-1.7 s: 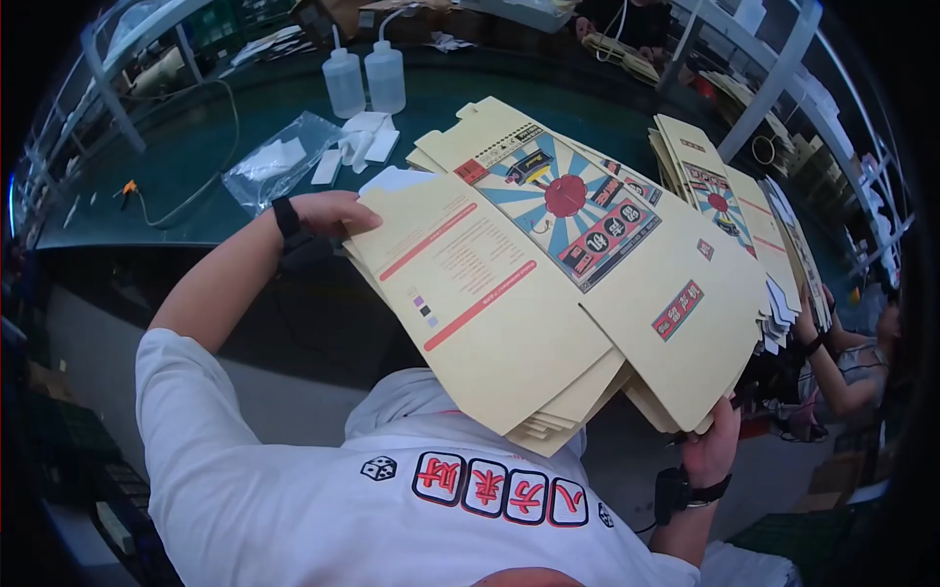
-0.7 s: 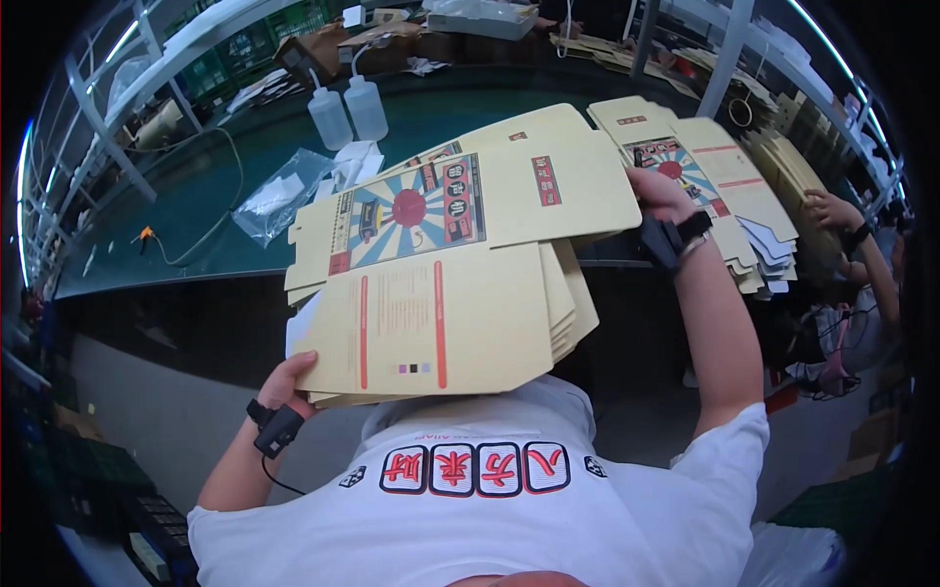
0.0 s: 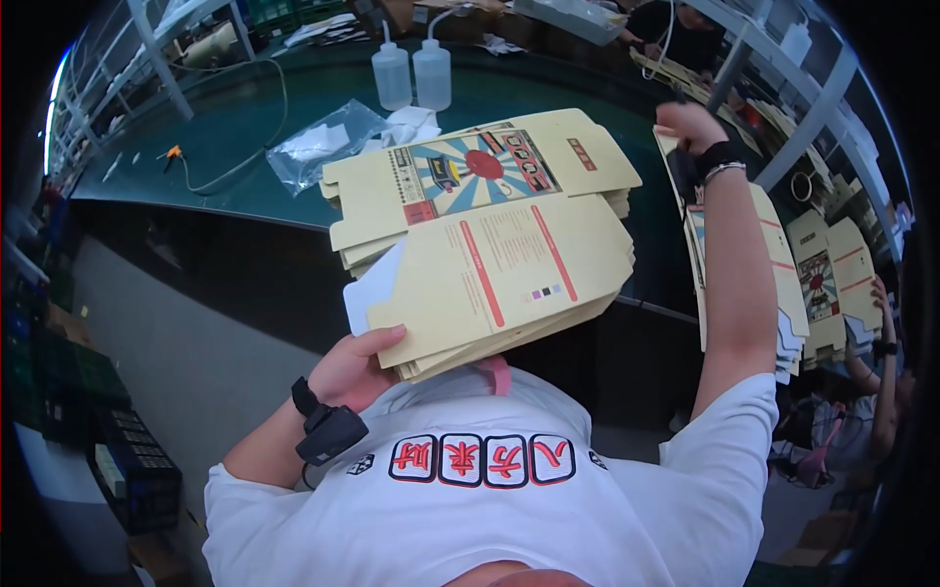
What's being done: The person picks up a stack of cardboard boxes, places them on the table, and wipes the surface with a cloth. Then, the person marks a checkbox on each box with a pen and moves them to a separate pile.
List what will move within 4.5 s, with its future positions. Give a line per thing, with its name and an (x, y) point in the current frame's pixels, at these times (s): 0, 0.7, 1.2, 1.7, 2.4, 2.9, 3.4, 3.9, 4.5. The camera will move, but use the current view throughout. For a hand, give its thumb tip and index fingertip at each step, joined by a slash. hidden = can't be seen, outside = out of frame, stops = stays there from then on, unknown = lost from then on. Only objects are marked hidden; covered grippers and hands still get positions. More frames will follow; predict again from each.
stack of flat yellow printed boxes: (482, 238) (534, 223) (555, 175) (546, 158) (546, 158) (546, 158) (546, 158) (546, 158) (539, 154)
black pen: hidden hidden (651, 214) (639, 201) (652, 168) (650, 120) (713, 156) (762, 193) (644, 182)
crumpled white cloth: (413, 122) (413, 122) (413, 122) (413, 122) (415, 120) (471, 92) (806, 210) hidden hidden
flat yellow gramophone box: (482, 220) (532, 206) (557, 160) (552, 137) stops
left hand: (400, 323)/(415, 312) (535, 310)/(547, 310) (472, 251)/(503, 271) (378, 119)/(369, 113) (403, 90)/(397, 89) (470, 42)/(471, 44) (521, 87)/(534, 82) (444, 96)/(451, 89) (469, 115)/(476, 127)
right hand: (657, 112)/(655, 118) (593, 319)/(577, 338) (616, 220)/(621, 234) (593, 201)/(603, 184) (613, 176)/(605, 166) (601, 121)/(607, 102) (810, 192)/(805, 196) (760, 165)/(735, 172) (631, 156)/(634, 158)

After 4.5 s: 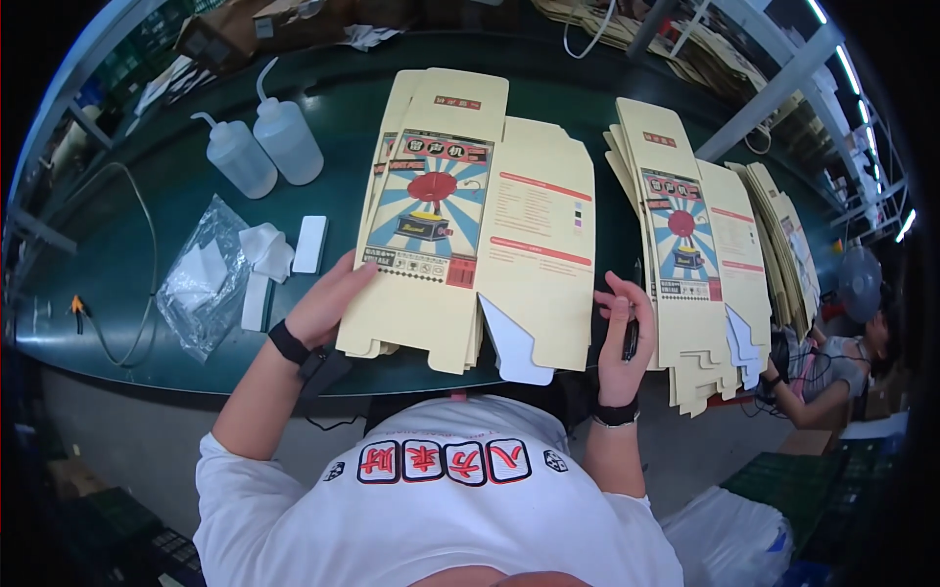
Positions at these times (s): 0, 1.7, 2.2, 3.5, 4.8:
stack of flat yellow printed boxes: (470, 232) (448, 242) (454, 233) stops
black pen: (630, 338) (611, 297) (663, 218) (608, 220) (682, 198)
flat yellow gramophone box: (482, 220) (451, 230) (454, 219) stops
left hand: (377, 265)/(385, 251) (368, 230)/(349, 178) (502, 256)/(503, 222) (540, 284)/(551, 225) (627, 317)/(633, 280)
right hand: (613, 298)/(613, 284) (588, 287)/(597, 252) (641, 187)/(628, 180) (584, 173)/(601, 178) (713, 176)/(694, 188)

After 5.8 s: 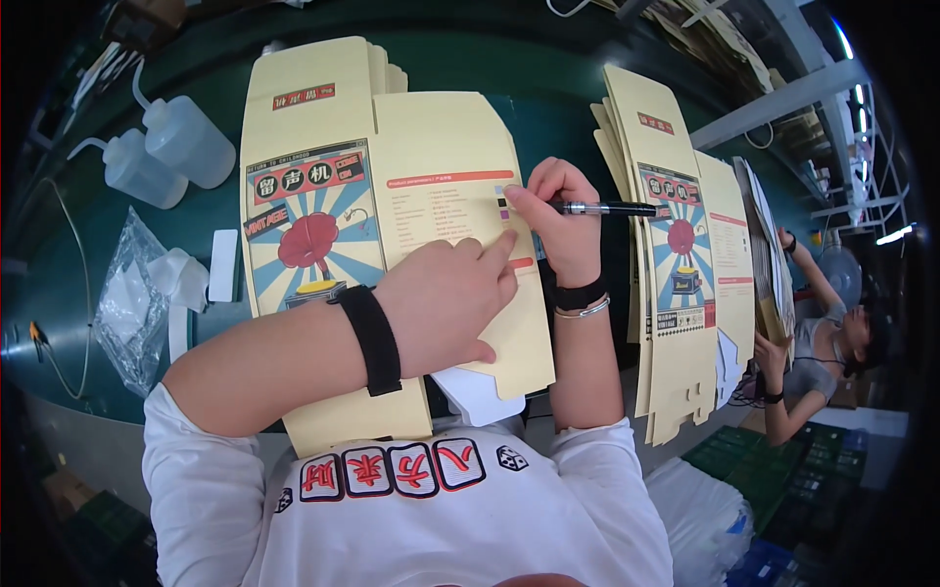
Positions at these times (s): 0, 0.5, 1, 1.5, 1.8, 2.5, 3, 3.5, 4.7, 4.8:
black pen: (590, 208) (582, 208) (581, 209) (609, 232) (626, 367) (564, 439) (696, 447) (735, 463) (644, 339) (630, 280)
flat yellow gramophone box: (382, 239) (382, 239) (382, 239) (382, 239) (382, 239) (372, 248) (502, 210) (712, 279) stops
left hand: (480, 339)/(491, 275) (481, 349)/(494, 282) (479, 346)/(490, 284) (477, 343)/(488, 282) (430, 374)/(435, 286) (276, 336)/(253, 263) (281, 402)/(255, 261) (375, 380)/(401, 293) (456, 367)/(480, 275) (456, 367)/(479, 276)
right hand: (506, 198)/(539, 202) (503, 193)/(538, 210) (506, 193)/(536, 210) (564, 184)/(563, 205) (597, 315)/(588, 302) (531, 392)/(565, 373) (687, 388)/(706, 382) (745, 417)/(763, 411) (613, 300)/(583, 275) (579, 248)/(566, 237)

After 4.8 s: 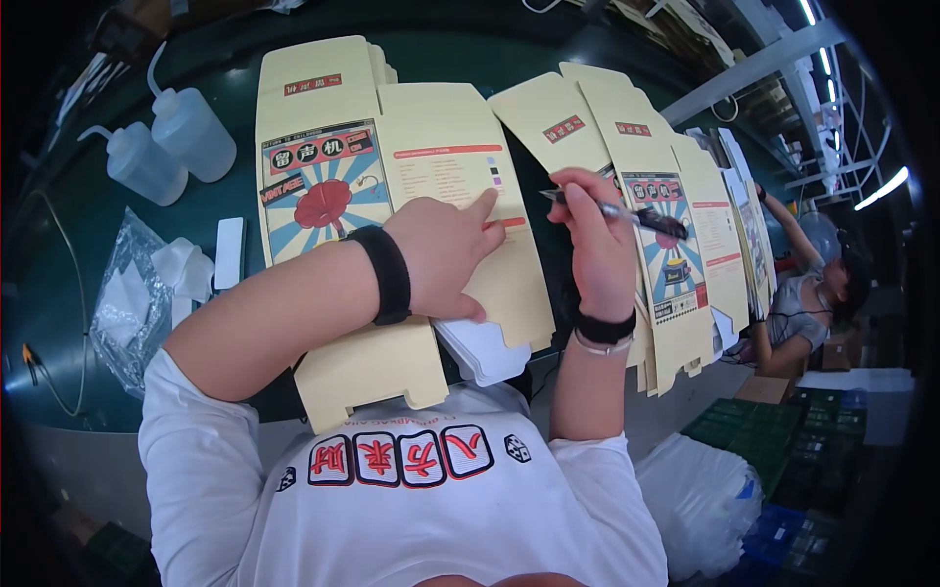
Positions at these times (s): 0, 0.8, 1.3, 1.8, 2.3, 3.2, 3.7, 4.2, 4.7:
black pen: (617, 211) (561, 167) (555, 166) (556, 166) (633, 218) (554, 391) (657, 370) (761, 380) (642, 355)
flat yellow gramophone box: (392, 213) (392, 213) (392, 213) (392, 213) (392, 213) (392, 218) (411, 164) (689, 232) (690, 231)
left hand: (469, 310)/(482, 227) (463, 312)/(474, 238) (461, 315)/(473, 240) (462, 312)/(474, 237) (468, 298)/(475, 226) (297, 249)/(271, 176) (194, 187)/(224, 126) (316, 166)/(348, 76) (331, 226)/(333, 134)
right hand: (570, 187)/(557, 182) (497, 164)/(523, 170) (491, 164)/(516, 171) (496, 161)/(519, 168) (618, 190)/(589, 193) (519, 352)/(563, 332) (611, 333)/(664, 308) (757, 343)/(775, 342) (631, 343)/(669, 311)

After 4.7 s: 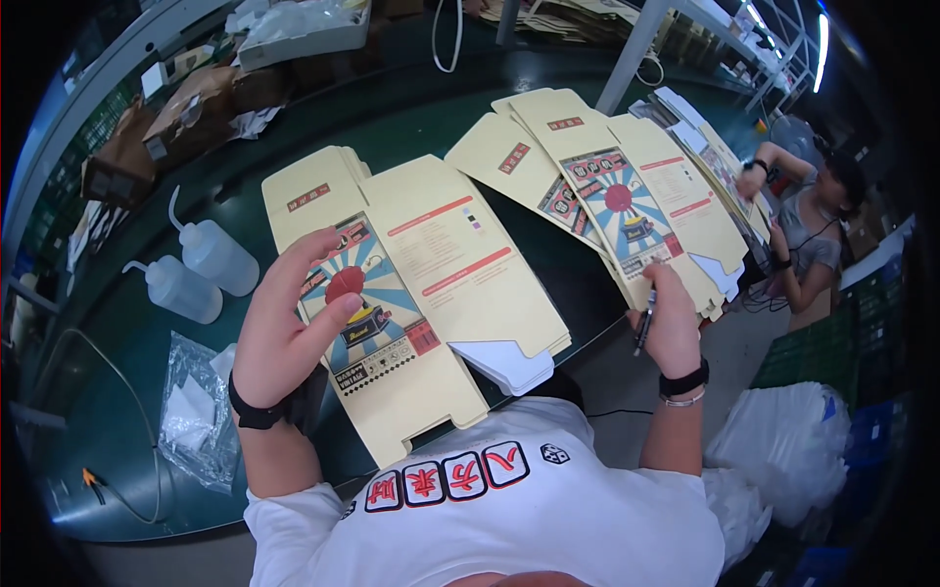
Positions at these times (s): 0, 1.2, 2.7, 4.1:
black pen: (645, 320) (563, 217) (521, 201) (592, 213)
left hand: (353, 300)/(334, 240) (342, 306)/(321, 250) (494, 322)/(476, 270) (488, 325)/(477, 268)
right hand: (632, 314)/(651, 273) (571, 209)/(589, 182) (466, 216)/(493, 217) (538, 204)/(539, 209)

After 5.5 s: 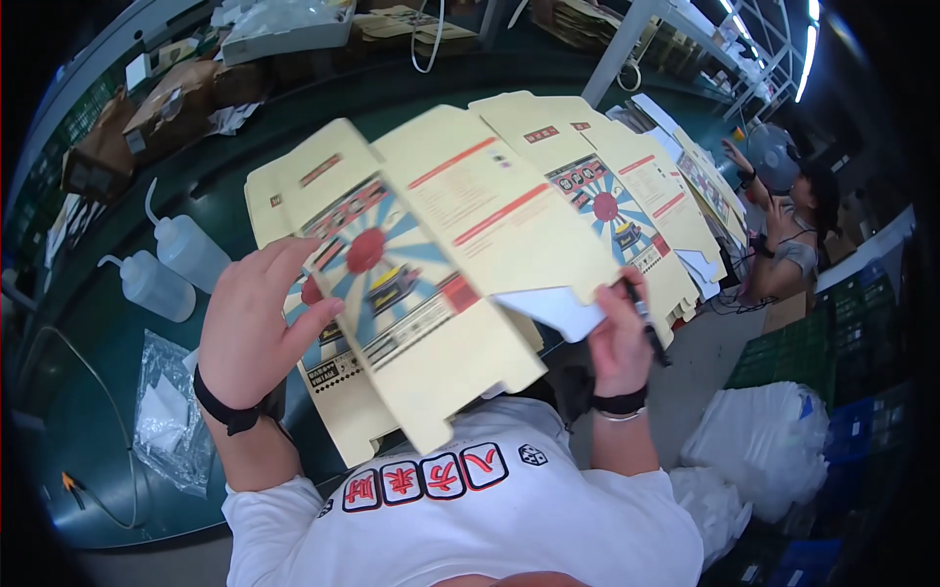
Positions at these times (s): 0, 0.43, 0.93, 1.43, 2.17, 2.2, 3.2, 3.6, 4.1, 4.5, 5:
black pen: (643, 320) (753, 315) (602, 326) (549, 254) (498, 209) (497, 209) (492, 208) (499, 196) (579, 302) (532, 346) (535, 338)
flat yellow gramophone box: (433, 247) (622, 197) (623, 193) stops
flat yellow gramophone box: (361, 293) (361, 293) (361, 293) (361, 293) (361, 293) (361, 293) (361, 293) (361, 293) (361, 293) (367, 277) (362, 270)
left hand: (335, 305)/(315, 245) (357, 320)/(344, 268) (388, 338)/(381, 288) (400, 359)/(389, 307) (452, 340)/(441, 291) (452, 339)/(441, 290) unknown
right hand: (603, 294)/(622, 269) (743, 282)/(757, 276) (601, 311)/(625, 281) (508, 238)/(494, 238) (440, 225)/(460, 220) (440, 225)/(461, 221) (440, 221)/(461, 226) (452, 196)/(465, 210) (527, 269)/(530, 263) (495, 355)/(513, 307) (504, 331)/(529, 280)

